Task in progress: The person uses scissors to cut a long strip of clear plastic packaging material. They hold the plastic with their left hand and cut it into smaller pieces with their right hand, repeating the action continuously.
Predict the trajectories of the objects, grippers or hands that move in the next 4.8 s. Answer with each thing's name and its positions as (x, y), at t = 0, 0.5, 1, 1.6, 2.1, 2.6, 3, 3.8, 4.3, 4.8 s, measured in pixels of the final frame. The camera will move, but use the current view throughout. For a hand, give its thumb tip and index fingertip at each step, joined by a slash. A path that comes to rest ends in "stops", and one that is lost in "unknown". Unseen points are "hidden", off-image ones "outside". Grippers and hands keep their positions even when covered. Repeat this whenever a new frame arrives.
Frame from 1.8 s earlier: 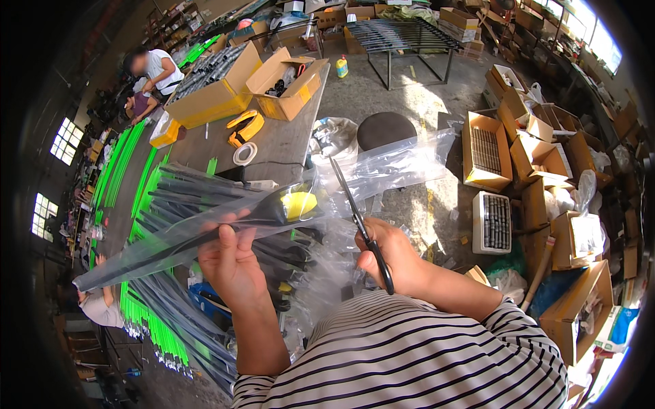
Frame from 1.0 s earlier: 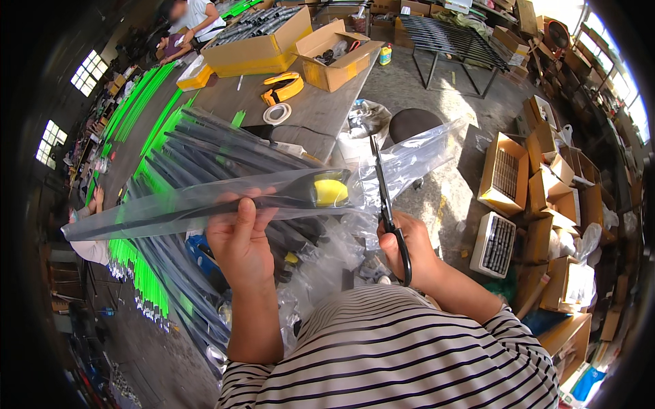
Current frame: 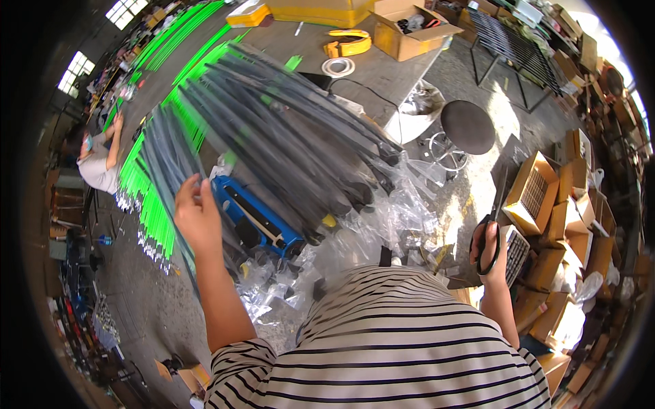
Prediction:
black scissors: (492, 223) (508, 272) (508, 272) (493, 240) (472, 228) (479, 221) (475, 221) (479, 216) (477, 214) (481, 208)
plastic-sleeved black club: hidden (327, 115) (334, 112) (359, 115) (348, 131) (342, 141) (345, 138) (345, 143) (351, 147) (334, 149)
left hand: (217, 183)/(207, 181) (370, 134)/(361, 141) (370, 121)/(367, 126) (386, 134)/(374, 119) (394, 134)/(372, 124) (390, 146)/(365, 134) (383, 147)/(359, 132) (382, 155)/(355, 136) (389, 160)/(360, 140) (380, 166)/(353, 151)
right hand: (496, 223)/(478, 243) (510, 273)/(492, 283) (510, 269)/(492, 280) (488, 251)/(477, 255) (477, 258)/(452, 242) (481, 250)/(460, 237) (467, 244)/(463, 249) (473, 247)/(466, 241) (467, 239)/(467, 241) (478, 232)/(467, 234)

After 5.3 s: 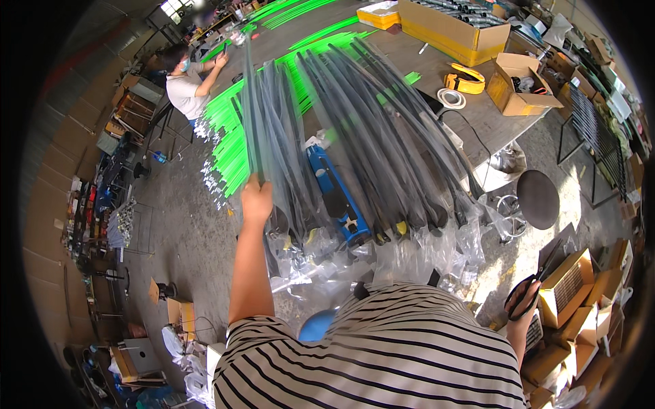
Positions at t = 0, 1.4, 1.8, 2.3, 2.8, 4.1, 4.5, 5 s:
black scissors: (535, 279) (519, 331) (529, 275) (540, 256) (535, 256) (550, 271) (532, 269) (530, 299)
plastic-sleeved black club: hidden (487, 137) (504, 139) (476, 136) (475, 137) (318, 120) (257, 169) hidden
left hand: (267, 180)/(264, 175) (501, 157)/(499, 158) (517, 147)/(518, 151) (495, 146)/(498, 151) (491, 145)/(493, 145) (350, 140)/(355, 131) (267, 204)/(261, 202) (379, 150)/(373, 143)
right hand: (540, 281)/(522, 293) (511, 332)/(504, 333) (522, 285)/(514, 281) (540, 271)/(521, 268) (524, 265)/(518, 276) (554, 278)/(533, 275) (535, 271)/(519, 279) (528, 301)/(515, 306)

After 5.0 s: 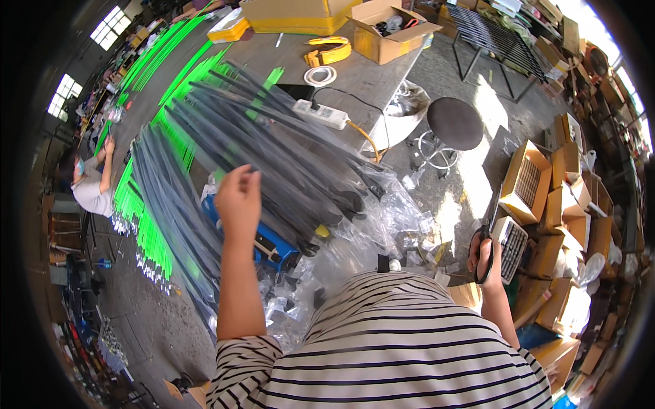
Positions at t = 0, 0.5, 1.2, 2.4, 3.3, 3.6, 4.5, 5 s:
black scissors: (486, 235) (508, 278) (504, 219) (478, 238) (478, 216) (478, 216) (485, 212) (496, 214)
plastic-sleeved black club: (287, 130) (296, 137) (359, 111) (311, 122) (307, 129) (309, 132) (308, 144) (139, 230)
left hand: (253, 181)/(245, 176) (335, 152)/(332, 155) (376, 129)/(389, 124) (305, 129)/(322, 111) (305, 133)/(324, 115) (307, 138)/(324, 120) (308, 153)/(321, 135) (163, 244)/(166, 239)
right hand: (485, 240)/(474, 247) (511, 282)/(493, 289) (483, 256)/(504, 222) (498, 272)/(444, 234) (476, 249)/(464, 244) (475, 249)/(466, 244) (479, 239)/(473, 240) (500, 215)/(484, 230)

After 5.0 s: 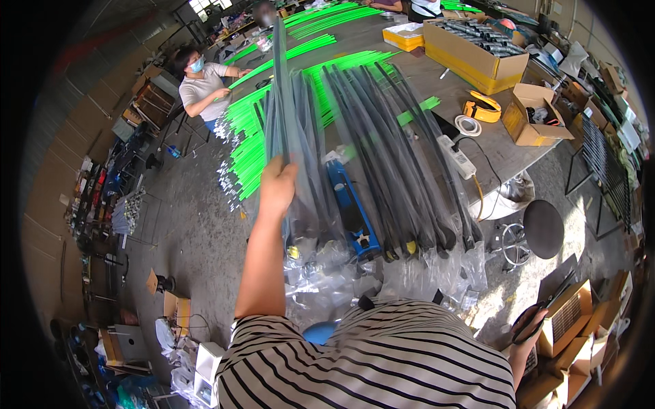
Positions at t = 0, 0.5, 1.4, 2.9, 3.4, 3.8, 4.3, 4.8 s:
black scissors: (542, 309) (533, 307) (536, 349) (527, 286) (532, 284) (541, 282) (543, 273) (527, 267)
plastic-sleeved black club: hidden hidden (491, 170) (480, 173) (485, 174) (482, 175) (476, 178) (430, 168)
left hand: (292, 165)/(294, 163) (305, 174)/(296, 166) (495, 194)/(496, 194) (497, 187)/(498, 172) (500, 189)/(500, 174) (502, 197)/(493, 173) (495, 201)/(487, 175) (461, 193)/(450, 175)
right hand: (545, 310)/(527, 317) (531, 305)/(519, 317) (536, 348)/(520, 346) (521, 302)/(509, 285) (526, 296)/(514, 300) (536, 299)/(521, 298) (538, 292)/(522, 293) (524, 284)/(508, 281)

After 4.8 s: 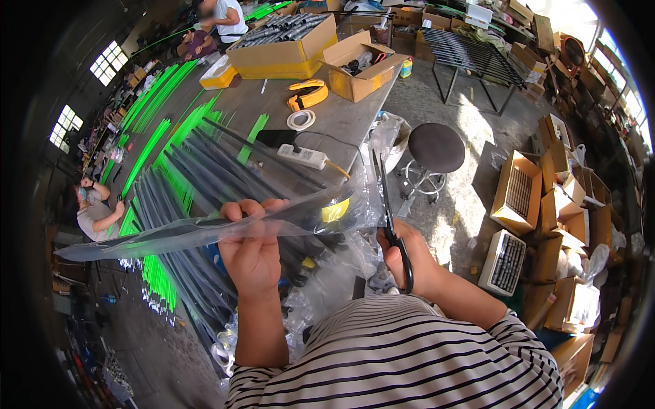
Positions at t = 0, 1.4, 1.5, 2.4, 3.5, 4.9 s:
black scissors: (391, 227) (444, 233) (453, 236) (479, 227) (394, 246) (412, 231)
plastic-sleeved black club: (268, 155) (268, 155) (268, 155) (335, 163) (224, 210) (248, 211)
left hand: (260, 223)/(240, 216) (283, 223)/(278, 221) (321, 209)/(318, 211) (362, 187)/(364, 181) (284, 194)/(285, 171) (312, 210)/(311, 183)
right hand: (388, 252)/(389, 248) (447, 234)/(439, 258) (456, 237)/(446, 262) (467, 232)/(458, 236) (397, 276)/(380, 253) (403, 259)/(406, 255)

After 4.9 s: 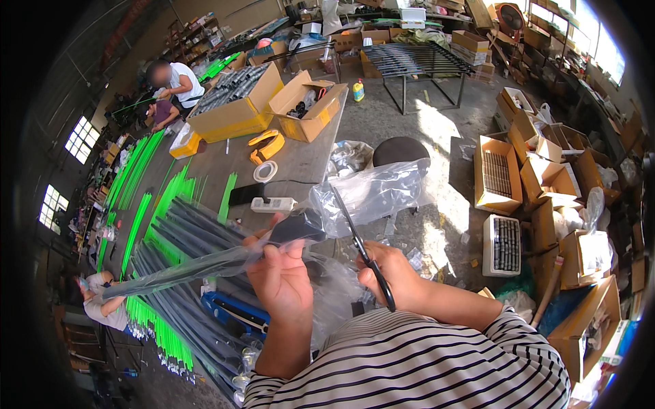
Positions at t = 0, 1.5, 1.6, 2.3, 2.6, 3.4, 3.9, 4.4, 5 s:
black scissors: (362, 249) (420, 230) (417, 229) (461, 260) (451, 242) (459, 194) (387, 270) (367, 254) (372, 254)
plastic-sleeved black club: (215, 263) (191, 323) hidden hidden hidden hidden hidden hidden hidden
plastic-sleeved black club: hidden hidden hidden (243, 254) (245, 236) (221, 276) (212, 269) (216, 271) (220, 270)
left hand: (264, 252)/(259, 231) (216, 335)/(213, 339) (210, 325)/(205, 328) (281, 264)/(283, 267) (274, 238)/(276, 230) (281, 266)/(256, 269) (267, 251)/(242, 258) (276, 258)/(249, 263) (276, 259)/(247, 264)
right hand: (355, 276)/(367, 271) (421, 229)/(422, 248) (417, 231)/(420, 249) (459, 257)/(455, 274) (436, 257)/(435, 266) (427, 199)/(442, 204) (382, 289)/(382, 278) (370, 277)/(375, 275) (363, 273)/(383, 278)

